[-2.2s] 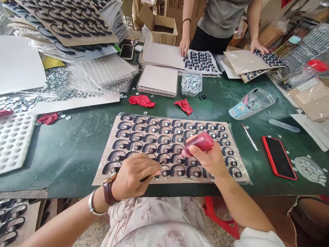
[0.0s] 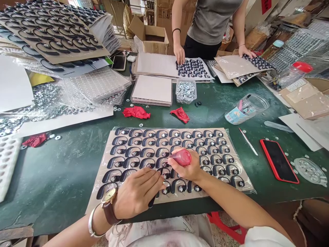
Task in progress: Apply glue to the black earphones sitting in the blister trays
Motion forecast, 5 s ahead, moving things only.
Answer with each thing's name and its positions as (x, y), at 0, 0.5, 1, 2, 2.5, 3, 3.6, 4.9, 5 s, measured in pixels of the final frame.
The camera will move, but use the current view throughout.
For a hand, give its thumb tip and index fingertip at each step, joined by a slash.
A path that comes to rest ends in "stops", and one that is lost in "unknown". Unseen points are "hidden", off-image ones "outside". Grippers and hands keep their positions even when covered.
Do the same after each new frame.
red glue bottle: (181, 158) (181, 158) (178, 159) (198, 147) (184, 138) (177, 144) (178, 148) stops
black tweezers: (152, 200) (147, 186) (149, 172) (150, 176) hidden hidden hidden (151, 156) (150, 152)
left hand: (159, 188)/(165, 180) (157, 178)/(163, 175) (155, 171)/(160, 170) (157, 173)/(161, 173) (158, 175)/(164, 169) (161, 174)/(166, 167) (161, 173)/(166, 167) (157, 156)/(160, 156) (157, 153)/(159, 153)
right hand: (170, 160)/(172, 160) (170, 161)/(171, 161) (167, 163)/(169, 161) (191, 152)/(188, 148) (175, 138)/(176, 142) (167, 147)/(169, 145) (167, 151)/(169, 147) stops

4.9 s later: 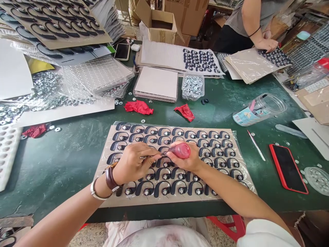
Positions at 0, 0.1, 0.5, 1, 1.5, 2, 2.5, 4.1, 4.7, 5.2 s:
red glue bottle: (180, 151) (180, 151) (175, 165) (192, 137) (206, 114) (206, 114) (206, 114) hidden (198, 100) (177, 121)
black tweezers: (152, 156) (151, 152) (147, 149) (153, 163) (166, 150) (189, 157) (183, 156) (142, 143) (152, 153) (157, 154)
left hand: (158, 156)/(162, 157) (158, 154)/(160, 153) (157, 151)/(159, 151) (160, 162)/(163, 161) (171, 154)/(170, 130) (164, 167)/(164, 155) (165, 166)/(167, 156) (146, 144)/(153, 138) (159, 145)/(166, 139) (163, 145)/(167, 141)
right hand: (168, 154)/(171, 151) (168, 154)/(170, 150) (164, 169)/(167, 156) (206, 115)/(203, 115) (171, 154)/(171, 151) (179, 157)/(176, 154) (175, 157)/(172, 153) unknown

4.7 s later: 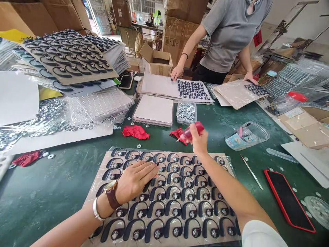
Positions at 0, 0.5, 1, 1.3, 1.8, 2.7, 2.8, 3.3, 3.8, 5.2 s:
red glue bottle: (191, 132) (173, 151) (172, 157) (173, 157) (175, 156) (175, 156) (175, 156) (174, 157) (176, 150) (179, 166)
black tweezers: (147, 185) (153, 186) hidden hidden hidden (150, 176) (149, 173) (148, 160) (147, 157) (148, 196)
left hand: (155, 176)/(162, 169) (159, 176)/(163, 170) (160, 177)/(164, 170) (159, 176)/(163, 170) (159, 175)/(164, 171) (157, 171)/(162, 168) (157, 170)/(161, 167) (155, 159)/(158, 160) (154, 159)/(156, 159) (157, 188)/(163, 182)
right hand: (189, 127)/(186, 135) (165, 154)/(167, 149) (163, 161)/(166, 154) (164, 160)/(167, 153) (166, 158)/(170, 153) (166, 160)/(169, 156) (166, 159)/(169, 156) (164, 161)/(167, 156) (167, 157)/(169, 152) (168, 166)/(171, 162)

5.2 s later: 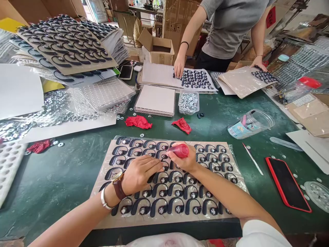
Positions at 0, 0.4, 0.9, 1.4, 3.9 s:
red glue bottle: (180, 150) (180, 150) (179, 151) (177, 152) (236, 145)
black tweezers: (151, 178) (151, 176) (150, 166) (149, 154) (74, 164)
left hand: (159, 171)/(165, 166) (159, 169)/(165, 166) (158, 164)/(162, 162) (156, 155)/(158, 156) (90, 161)/(103, 159)
right hand: (169, 152)/(172, 148) (170, 152)/(173, 149) (170, 153)/(172, 151) (168, 154)/(170, 151) (235, 138)/(225, 142)

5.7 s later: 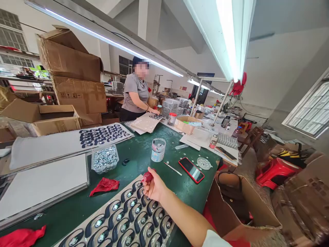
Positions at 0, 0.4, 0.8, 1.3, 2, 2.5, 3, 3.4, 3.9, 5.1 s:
red glue bottle: (147, 178) (150, 174) (151, 171) (155, 170) (81, 195) (81, 201) (89, 213) (88, 220) (87, 224) (90, 221)
right hand: (150, 167)/(145, 179) (153, 164)/(148, 174) (155, 163)/(150, 173) (158, 161)/(152, 170) (75, 194)/(76, 201) (71, 197)/(74, 211) (76, 224)/(81, 222) (73, 237)/(79, 227) (70, 243)/(77, 231) (74, 238)/(82, 232)

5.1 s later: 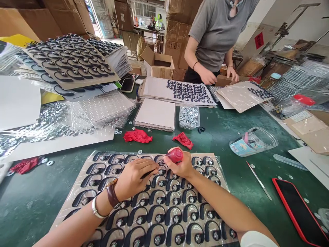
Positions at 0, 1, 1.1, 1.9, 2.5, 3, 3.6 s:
red glue bottle: (175, 156) (172, 157) (172, 158) (176, 150) (189, 153) (180, 168) (181, 169)
black tweezers: (149, 173) (148, 158) (148, 158) (149, 203) (155, 209) hidden hidden
left hand: (155, 172)/(160, 168) (154, 159)/(156, 160) (155, 159)/(156, 160) (157, 194)/(165, 186) (160, 197)/(167, 189) stops
right hand: (166, 158)/(169, 158) (163, 161)/(166, 157) (163, 161)/(166, 158) (168, 151)/(169, 156) (182, 154)/(181, 155) (170, 172)/(172, 165) (170, 172)/(173, 167)

